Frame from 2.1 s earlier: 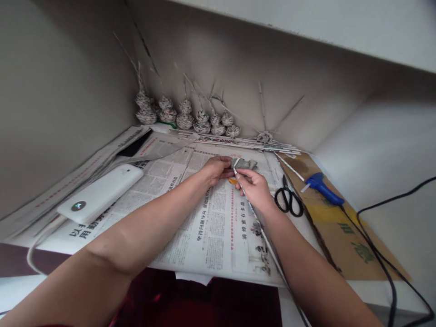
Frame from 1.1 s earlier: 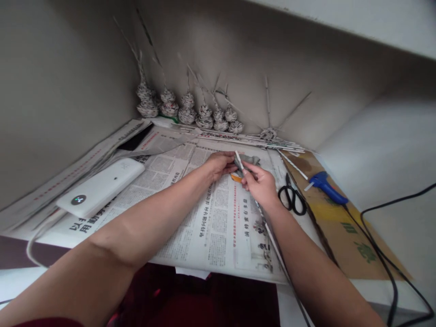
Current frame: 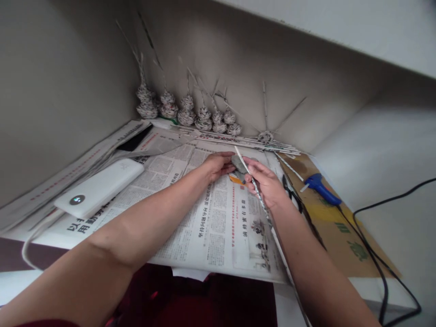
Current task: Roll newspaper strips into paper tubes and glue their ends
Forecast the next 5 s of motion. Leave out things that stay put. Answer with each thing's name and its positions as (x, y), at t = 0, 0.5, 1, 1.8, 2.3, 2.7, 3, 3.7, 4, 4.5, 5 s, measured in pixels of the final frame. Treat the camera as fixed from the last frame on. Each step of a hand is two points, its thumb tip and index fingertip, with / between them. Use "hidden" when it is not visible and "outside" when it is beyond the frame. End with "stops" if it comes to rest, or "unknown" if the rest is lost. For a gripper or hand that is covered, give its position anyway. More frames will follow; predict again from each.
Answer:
rolled newspaper tube: (266, 214) (264, 226) (263, 227) (269, 218) (271, 215) (275, 213) (270, 215) (274, 215) (272, 212) (274, 219) (264, 212)
gray cloth: (239, 163) (242, 164) (242, 164) (240, 171) (250, 173) (247, 164) (248, 166) (237, 167) stops
left hand: (232, 160)/(236, 155) (232, 161)/(234, 154) (231, 160)/(235, 155) (236, 160)/(240, 156) (247, 169)/(249, 165) (240, 170)/(242, 165) (236, 170)/(237, 172) (269, 206)/(279, 205) (268, 209)/(275, 209) (271, 216)/(280, 218) (254, 180)/(262, 179)
right hand: (248, 167)/(242, 159) (240, 171)/(237, 163) (238, 173)/(236, 166) (254, 166)/(245, 161) (269, 157)/(265, 159) (270, 156)/(266, 159) (263, 159)/(260, 162) (265, 160)/(261, 162) (263, 160)/(256, 162) (265, 159)/(257, 162) (267, 185)/(259, 195)

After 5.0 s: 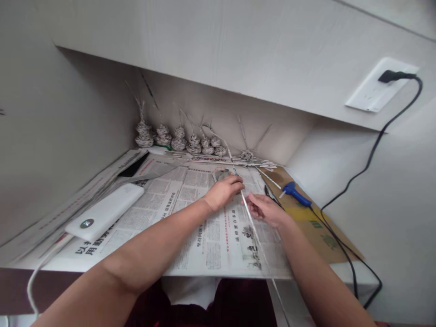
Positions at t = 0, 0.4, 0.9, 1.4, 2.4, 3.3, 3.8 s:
rolled newspaper tube: (250, 216) (269, 206) (215, 175) (192, 156) hidden hidden hidden
long newspaper strip: hidden hidden hidden hidden (164, 154) (225, 186) (189, 202)
left hand: (239, 190)/(246, 189) (231, 183)/(237, 179) (204, 190)/(207, 192) (202, 185)/(206, 185) (201, 181)/(204, 182) (191, 163)/(195, 171) (207, 181)/(204, 184)
right hand: (249, 194)/(245, 203) (268, 186)/(265, 192) (239, 167)/(235, 170) (207, 150)/(206, 151) (182, 137)/(179, 137) (228, 168)/(231, 168) (211, 188)/(206, 187)

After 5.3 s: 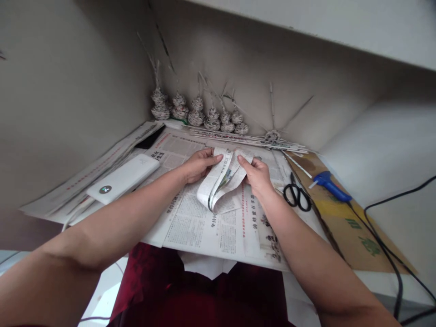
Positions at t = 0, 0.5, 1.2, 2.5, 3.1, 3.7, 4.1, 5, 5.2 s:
long newspaper strip: (230, 184) (230, 186) (231, 186) (228, 224) (224, 218) (212, 228) (224, 218) (236, 195) (237, 200)
newspaper strip with bold print: (213, 180) (211, 185) (209, 183) (186, 152) (182, 130) (191, 140) stops
left hand: (224, 159)/(223, 156) (228, 172)/(224, 162) (226, 174)/(227, 159) (201, 113)/(201, 111) (189, 127)/(187, 130) (190, 287)/(187, 285) (197, 287)/(207, 270) (225, 213)/(231, 195) (238, 211)/(242, 195)
right hand: (239, 157)/(238, 159) (234, 161)/(233, 162) (235, 162)/(234, 163) (219, 188)/(219, 190) (218, 185)/(220, 189) (233, 166)/(231, 170) (236, 164)/(235, 168) (257, 148)/(249, 155) (257, 147)/(248, 156)

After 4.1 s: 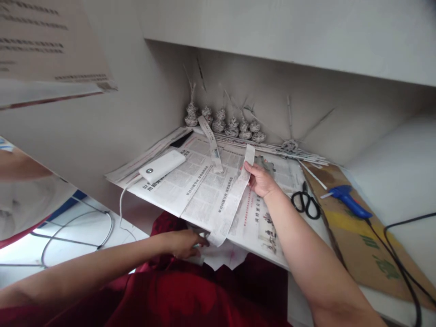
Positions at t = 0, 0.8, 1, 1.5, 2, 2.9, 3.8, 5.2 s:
long newspaper strip: (230, 208) (243, 191) (241, 193) (233, 194) (232, 190) (231, 209) (230, 194) (235, 201)
left hand: (201, 259)/(211, 251) (228, 195)/(235, 185) (239, 197)/(245, 187) (242, 209)/(245, 198) (238, 216)/(248, 203) (226, 265)/(236, 271) (202, 282)/(196, 277) (247, 161)/(250, 163)
right hand: (244, 163)/(244, 168) (263, 152)/(258, 158) (263, 152)/(257, 159) (263, 174)/(245, 158) (256, 164)/(242, 166) (261, 157)/(248, 164) (255, 152)/(248, 159) (364, 182)/(315, 212)

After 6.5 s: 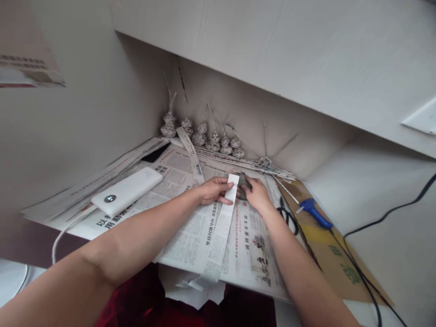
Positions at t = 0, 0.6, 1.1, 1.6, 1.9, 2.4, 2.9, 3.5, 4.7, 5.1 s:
gray cloth: (243, 184) (242, 182) (244, 178) (243, 176) (239, 176) (242, 179) stops
left hand: (237, 185)/(239, 187) (238, 188)/(240, 190) (240, 191)/(242, 194) (239, 189)/(243, 192) (240, 190)/(245, 193) (241, 192)/(244, 196) (242, 194)/(245, 196) (241, 192)/(244, 195) (238, 184)/(239, 187) unknown
right hand: (243, 187)/(240, 184) (249, 178)/(247, 183) (254, 174)/(253, 178) (244, 181)/(247, 172) (244, 182)/(240, 179) (247, 182)/(248, 184) (249, 179)/(249, 178) (246, 185)/(244, 182) (247, 183)/(244, 186) (248, 183)/(242, 181)

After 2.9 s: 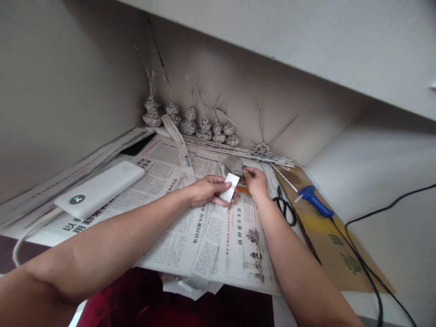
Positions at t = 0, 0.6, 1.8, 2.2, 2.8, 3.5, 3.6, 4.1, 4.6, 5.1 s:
long newspaper strip: (212, 232) (212, 230) (210, 229) (213, 232) (219, 229) (225, 233) (224, 232) (218, 230) stops
left hand: (233, 185)/(237, 188) (232, 183)/(236, 186) (229, 174)/(230, 178) unknown
right hand: (243, 169)/(243, 168) (239, 176)/(238, 172) (238, 173)/(236, 177) (238, 173)/(233, 172) (243, 171)/(240, 175) (248, 173)/(245, 178) (244, 174)/(242, 178) (237, 174)/(231, 175) (233, 176)/(230, 182) (240, 174)/(238, 172)

